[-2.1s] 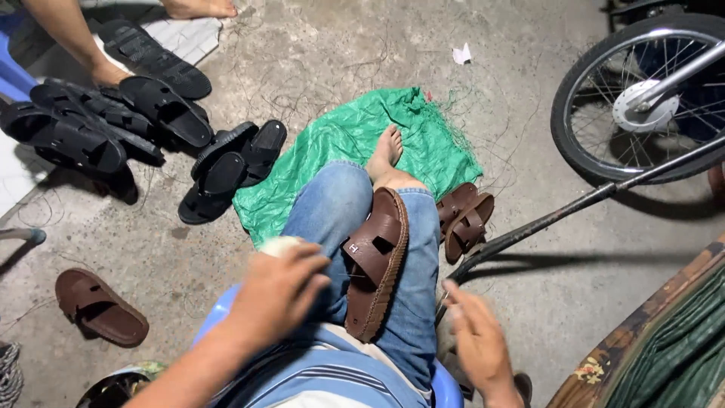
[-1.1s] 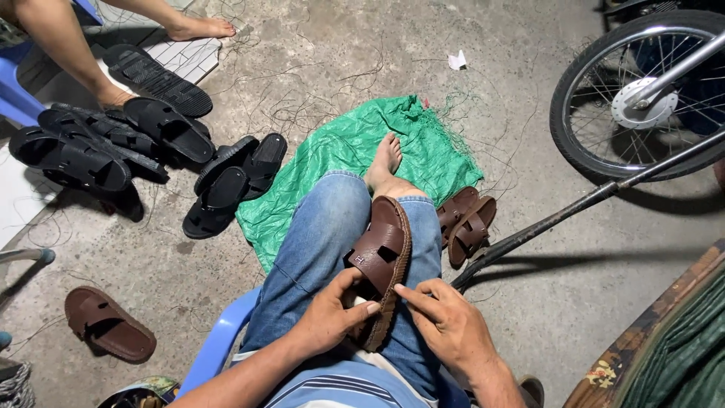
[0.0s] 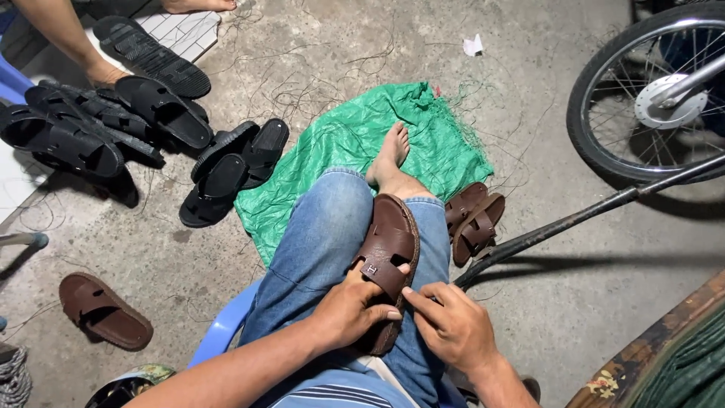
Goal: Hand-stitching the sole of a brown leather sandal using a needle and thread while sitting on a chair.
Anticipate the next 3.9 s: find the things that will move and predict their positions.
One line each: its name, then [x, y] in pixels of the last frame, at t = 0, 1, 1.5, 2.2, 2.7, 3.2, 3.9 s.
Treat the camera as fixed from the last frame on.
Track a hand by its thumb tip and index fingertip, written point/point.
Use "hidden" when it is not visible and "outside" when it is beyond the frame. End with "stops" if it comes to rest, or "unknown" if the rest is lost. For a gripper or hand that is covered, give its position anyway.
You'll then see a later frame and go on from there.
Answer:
brown leather sandal: [385, 265] [417, 267] [389, 272] [383, 271] [384, 278] [383, 278] [377, 279]
brass-handled stitching awl: hidden hidden hidden hidden [466, 317] [438, 328] [421, 326]
left hand: [401, 313]/[407, 272] [400, 332]/[424, 309] [370, 324]/[373, 327] [375, 326]/[392, 298] [385, 325]/[392, 295] [387, 319]/[389, 313] [376, 340]/[384, 324]
right hand: [419, 305]/[407, 290] [443, 308]/[439, 297] [419, 314]/[408, 299] [408, 320]/[405, 308] [465, 342]/[438, 303] [411, 321]/[407, 334] [402, 322]/[406, 319]

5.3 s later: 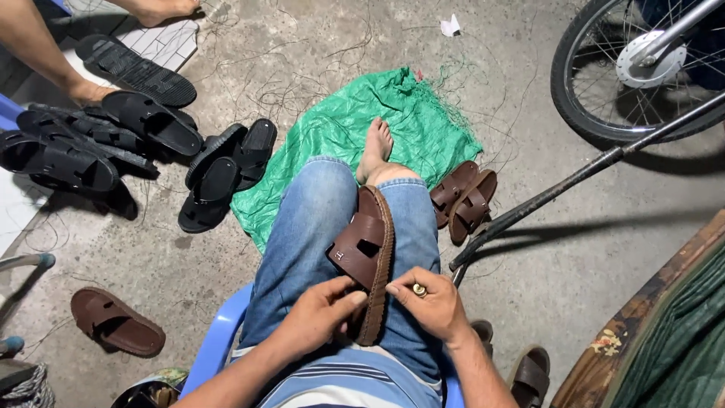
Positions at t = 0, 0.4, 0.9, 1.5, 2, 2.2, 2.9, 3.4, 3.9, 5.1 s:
brass-handled stitching awl: [418, 290] [444, 270] [424, 296] hidden hidden hidden hidden hidden hidden [439, 283]
stitching thread: [378, 291] hidden hidden hidden hidden [354, 291] hidden hidden hidden [392, 280]
left hand: [361, 296]/[370, 290] [254, 283]/[281, 295] [353, 292]/[338, 257] [371, 282]/[365, 288] [369, 290]/[370, 292] [337, 310]/[338, 311] [368, 283]/[354, 276] [361, 287]/[339, 296] [352, 301]/[366, 280] [378, 277]/[380, 270]
right hand: [391, 287]/[393, 288] [440, 273]/[430, 246] [412, 296]/[386, 276] [412, 290]/[385, 272] [386, 293]/[382, 272] [400, 293]/[385, 270] [394, 288]/[381, 272] [399, 290]/[382, 273] [404, 295]/[381, 271] [411, 290]/[408, 251]

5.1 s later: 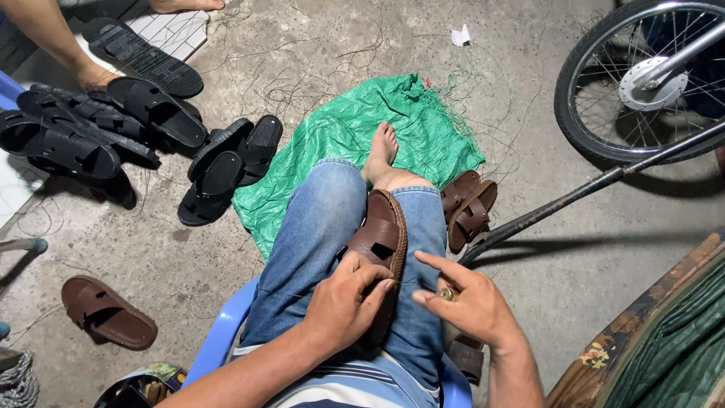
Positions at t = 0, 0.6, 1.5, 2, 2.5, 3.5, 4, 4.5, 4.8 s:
brass-handled stitching awl: [446, 292] [443, 280] [613, 296] [427, 288] [424, 299] hidden hidden hidden hidden
stitching thread: [401, 288] [404, 276] [398, 277] [394, 278] [381, 290] hidden hidden hidden [360, 294]
left hand: [389, 284]/[390, 277] [388, 280]/[390, 280] [361, 313]/[365, 301] [331, 368]/[337, 393] [362, 296]/[371, 296] [375, 294]/[368, 290] [385, 293]/[385, 295] [384, 292]/[382, 295] [337, 309]/[338, 311]
right hand: [418, 299]/[416, 260] [416, 284]/[412, 265] [605, 259]/[619, 252] [408, 285]/[404, 278] [398, 293]/[397, 291] [418, 296]/[397, 277] [406, 298]/[398, 277] [397, 281]/[393, 273] [401, 288]/[398, 274]

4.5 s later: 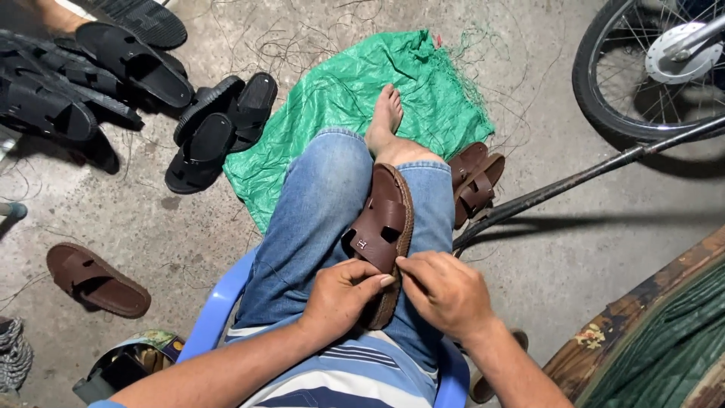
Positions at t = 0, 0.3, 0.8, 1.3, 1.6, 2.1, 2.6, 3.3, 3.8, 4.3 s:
brass-handled stitching awl: hidden hidden hidden hidden [462, 276] [454, 281] [683, 315] [439, 281] [449, 286] hidden
stitching thread: hidden [364, 282] hidden hidden hidden [413, 282] [406, 276] [398, 268] hidden hidden
left hand: [388, 279]/[386, 283] [339, 297]/[339, 298] [363, 274]/[350, 270] [361, 296]/[370, 272] [380, 293]/[377, 264] [392, 295]/[396, 288] [363, 297]/[363, 271] [362, 283]/[365, 277] [319, 297]/[339, 287] [376, 297]/[370, 265]
right hand: [405, 271]/[400, 262] [409, 279]/[406, 263] [408, 279]/[406, 265] [419, 294]/[406, 265] [478, 303]/[455, 262] [422, 273]/[424, 280] [666, 273]/[673, 274] [412, 277]/[408, 272] [429, 284]/[424, 255] [429, 288]/[402, 263]

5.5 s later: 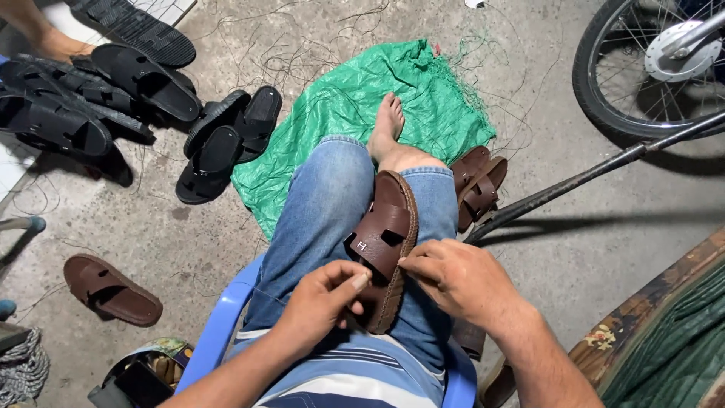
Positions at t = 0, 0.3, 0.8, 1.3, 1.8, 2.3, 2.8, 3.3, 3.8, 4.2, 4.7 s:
brass-handled stitching awl: hidden hidden [471, 268] [499, 269] [527, 270] [435, 272] [437, 280] [457, 290] hidden hidden hidden
stitching thread: [378, 272] hidden hidden hidden hidden [400, 267] [394, 271] hidden hidden hidden hidden
left hand: [363, 281]/[367, 278] [381, 275]/[361, 269] [414, 300]/[407, 254] [391, 302]/[395, 292] [361, 295]/[360, 269] [361, 304]/[369, 315] [368, 284]/[379, 280] [265, 295]/[257, 259] [388, 278]/[387, 265] [390, 275]/[386, 282] [395, 281]/[398, 284]
right hand: [412, 277]/[399, 263] [410, 279]/[399, 262] [468, 298]/[435, 262] [414, 279]/[416, 276] [511, 265]/[510, 262] [412, 268]/[410, 263] [410, 271]/[407, 264] [454, 312]/[439, 285] [431, 281]/[407, 260] [427, 283]/[407, 260] [414, 271]/[406, 258]

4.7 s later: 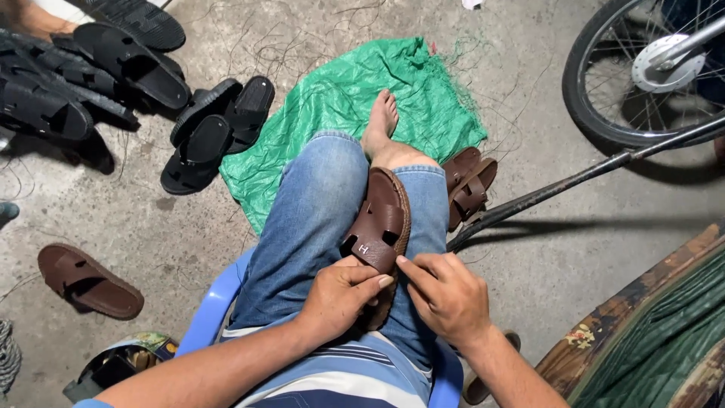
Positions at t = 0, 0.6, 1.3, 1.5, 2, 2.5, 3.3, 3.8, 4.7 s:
brown leather sandal: [377, 244] [382, 249] [383, 245] [380, 245] [378, 241] [388, 246] [378, 253] [374, 252] [378, 260]
brass-handled stitching awl: hidden hidden hidden hidden [463, 269] [449, 291] [422, 289] [435, 280] [437, 286]
stitching thread: hidden [363, 289] hidden hidden hidden [408, 285] [401, 276] [397, 271] hidden
left hand: [388, 282]/[391, 285] [342, 299]/[348, 304] [376, 274]/[354, 274] [372, 278]/[347, 282] [377, 288]/[366, 263] [392, 289]/[390, 286] [354, 296]/[356, 285] [348, 292]/[353, 285] [313, 280]/[318, 277]
right hand: [408, 273]/[401, 260] [409, 275]/[405, 260] [405, 273]/[403, 261] [414, 278]/[403, 261] [455, 295]/[428, 262] [422, 283]/[430, 295] [418, 283]/[418, 265] [410, 278]/[406, 273] [426, 295]/[406, 270]

